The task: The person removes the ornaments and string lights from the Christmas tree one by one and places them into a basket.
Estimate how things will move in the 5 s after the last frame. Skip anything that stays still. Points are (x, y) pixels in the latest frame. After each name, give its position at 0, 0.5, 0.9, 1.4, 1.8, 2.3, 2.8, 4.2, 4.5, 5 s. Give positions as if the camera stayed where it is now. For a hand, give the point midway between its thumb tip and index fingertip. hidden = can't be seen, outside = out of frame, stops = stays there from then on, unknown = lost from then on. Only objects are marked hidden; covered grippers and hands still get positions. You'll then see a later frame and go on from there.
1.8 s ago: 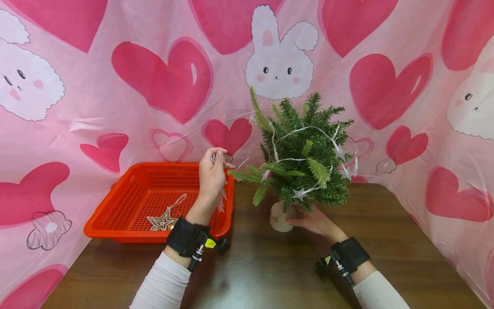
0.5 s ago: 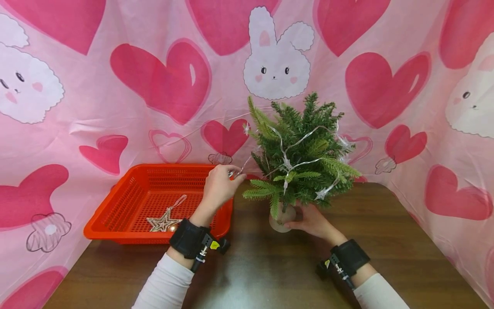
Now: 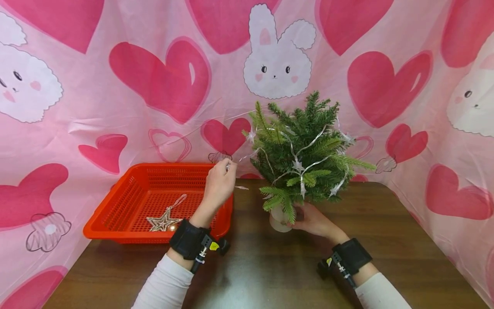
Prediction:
left hand: (234, 168) (233, 167) (228, 166) (227, 163) (232, 162) (225, 160) (224, 160) (229, 154) (225, 148) (222, 147)

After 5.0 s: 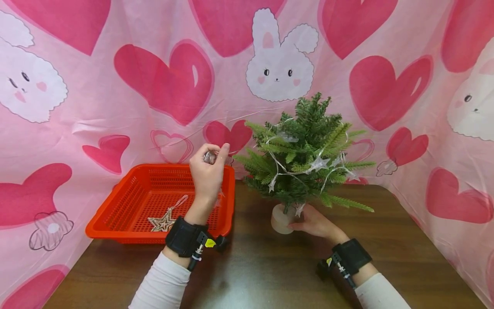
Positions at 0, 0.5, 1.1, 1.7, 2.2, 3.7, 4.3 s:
star string lights: (275, 163) (275, 164) (275, 157) (276, 152) (276, 152) (267, 146) (265, 147)
left hand: (224, 149) (222, 156) (223, 151) (247, 165) (243, 162) (212, 151) (228, 159)

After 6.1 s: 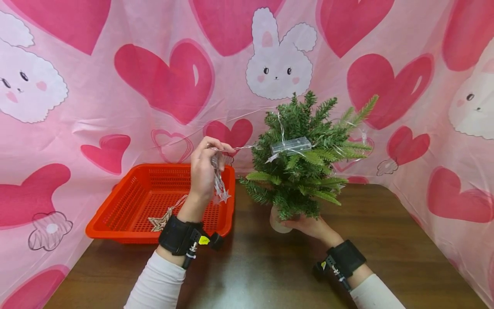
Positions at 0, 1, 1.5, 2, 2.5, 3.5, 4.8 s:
small artificial Christmas tree: (298, 160) (298, 160) (300, 161) (300, 161) (301, 161) (308, 164) (307, 162)
star string lights: (249, 148) (251, 150) (249, 146) (246, 142) (245, 143) (245, 135) (253, 134)
left hand: (218, 149) (231, 155) (233, 155) (232, 141) (232, 132) (239, 126) (228, 152)

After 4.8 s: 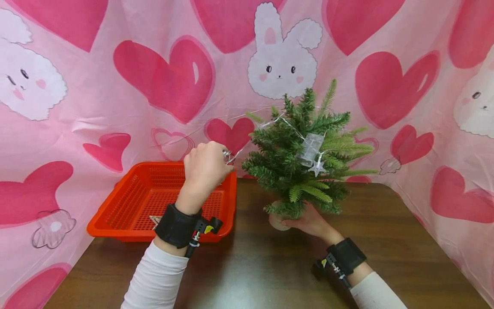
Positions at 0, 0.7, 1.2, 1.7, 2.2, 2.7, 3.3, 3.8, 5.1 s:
small artificial Christmas tree: (298, 158) (300, 160) (301, 160) (304, 162) (302, 161) (308, 163) stops
star string lights: (252, 140) (252, 140) (244, 141) (238, 138) (232, 140) (231, 138) (240, 134) (237, 133) (223, 143)
left hand: (228, 165) (223, 145) (217, 142) (213, 133) (211, 130) (223, 121) (235, 132) (232, 119) (211, 112)

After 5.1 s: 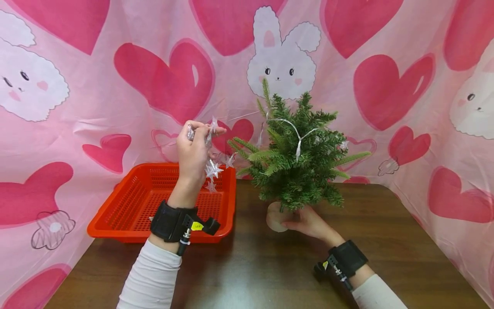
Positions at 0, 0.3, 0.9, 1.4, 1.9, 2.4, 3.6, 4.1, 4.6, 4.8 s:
small artificial Christmas tree: (295, 160) (296, 160) (300, 161) (301, 161) (302, 161) (302, 161) (303, 163) stops
star string lights: (225, 158) (221, 158) (232, 167) (236, 173) (233, 172) (230, 158) (212, 155) (214, 155) (221, 161) (222, 166)
left hand: (205, 127) (214, 128) (236, 157) (235, 175) (239, 162) (231, 140) (212, 136) (211, 143) (227, 150) (235, 156)

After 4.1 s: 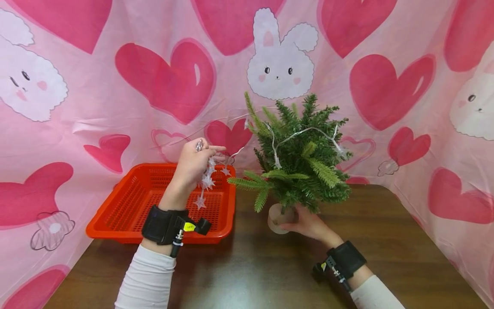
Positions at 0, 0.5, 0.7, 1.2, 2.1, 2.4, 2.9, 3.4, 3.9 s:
star string lights: (213, 166) (219, 171) (221, 175) (223, 178) (219, 162) (218, 160) (224, 157) (229, 171) (232, 175)
left hand: (208, 153) (224, 157) (233, 163) (238, 176) (217, 149) (214, 147) (220, 143) (236, 153) (244, 177)

